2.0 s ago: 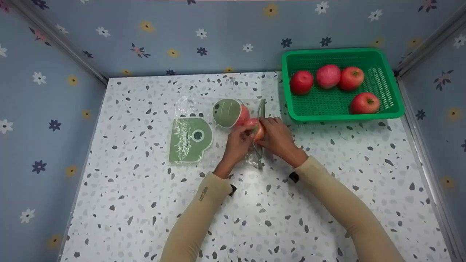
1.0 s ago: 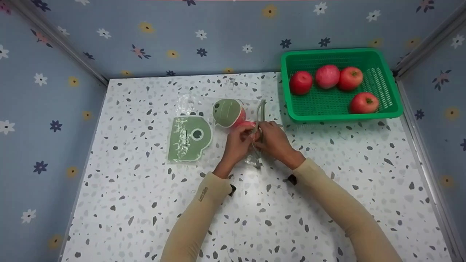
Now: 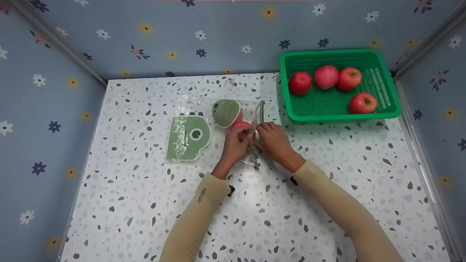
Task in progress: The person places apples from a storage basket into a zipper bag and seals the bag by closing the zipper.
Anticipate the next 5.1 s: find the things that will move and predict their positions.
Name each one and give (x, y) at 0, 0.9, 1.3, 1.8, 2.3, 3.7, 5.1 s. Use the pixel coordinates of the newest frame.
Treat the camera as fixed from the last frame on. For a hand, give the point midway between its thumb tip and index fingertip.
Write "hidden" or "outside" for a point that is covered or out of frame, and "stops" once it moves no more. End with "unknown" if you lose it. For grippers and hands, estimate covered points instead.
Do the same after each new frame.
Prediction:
red apple with stem: (363, 104) (363, 104) (363, 104) (363, 104) (361, 104) (360, 104) (354, 97)
right hand: (250, 130) (303, 104) (335, 95) (352, 93) (360, 95) (359, 105) (349, 96)

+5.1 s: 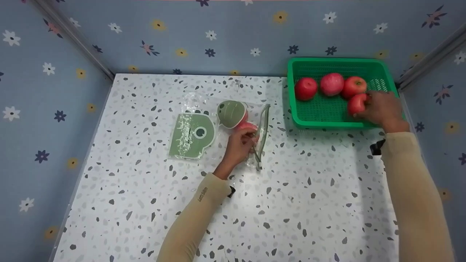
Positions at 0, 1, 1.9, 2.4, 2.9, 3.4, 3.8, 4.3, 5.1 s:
red apple with stem: (360, 105) (337, 98) (320, 101) (308, 106) (297, 113) (282, 125) (275, 133) (270, 137) (266, 138)
right hand: (354, 104) (336, 96) (317, 99) (305, 105) (292, 110) (277, 123) (270, 130) (266, 134) (259, 134)

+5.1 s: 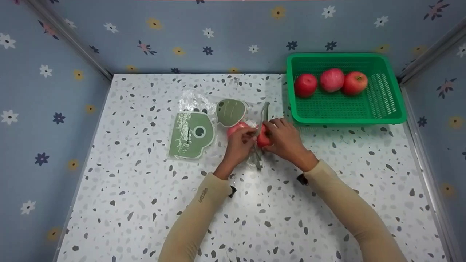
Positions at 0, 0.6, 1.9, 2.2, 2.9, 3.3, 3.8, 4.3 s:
red apple with stem: (266, 136) (261, 135) (256, 127) (253, 123) (251, 120) stops
right hand: (258, 132) (256, 132) (257, 125) (256, 122) (256, 120) (257, 120) (264, 119) (284, 109)

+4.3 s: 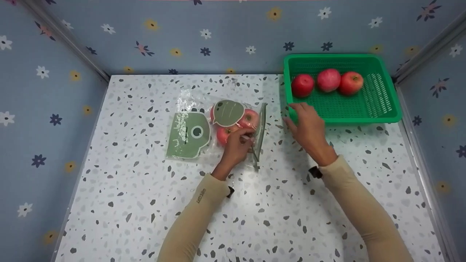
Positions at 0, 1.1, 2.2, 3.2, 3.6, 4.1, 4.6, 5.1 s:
dark red apple: (303, 85) (303, 85) (303, 85) (302, 86) (302, 85) (302, 88) (303, 96) (307, 95)
right hand: (281, 109) (314, 91) (309, 85) (299, 81) (297, 84) (299, 86) (297, 93) (303, 91)

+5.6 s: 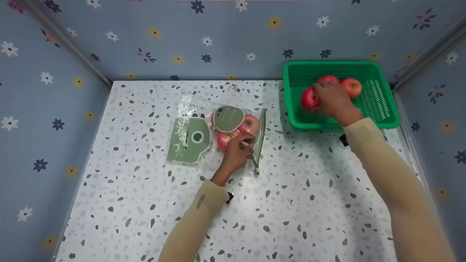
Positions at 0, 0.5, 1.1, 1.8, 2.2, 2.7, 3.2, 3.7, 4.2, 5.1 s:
dark red apple: (312, 99) (312, 101) (305, 108) (292, 116) (282, 128) (274, 140) (265, 144) (262, 145) (258, 144) (252, 142)
right hand: (308, 96) (308, 98) (302, 105) (290, 114) (278, 127) (270, 139) (262, 142) (255, 141) (250, 139) (249, 141)

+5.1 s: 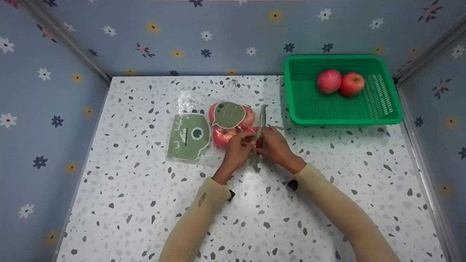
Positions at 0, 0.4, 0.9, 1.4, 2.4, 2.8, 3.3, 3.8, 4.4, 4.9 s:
dark red apple: (253, 138) (252, 138) (246, 135) stops
right hand: (250, 137) (250, 136) (247, 136) (254, 134) (302, 104) (316, 92) (323, 80) (328, 76) (324, 78) (324, 82)

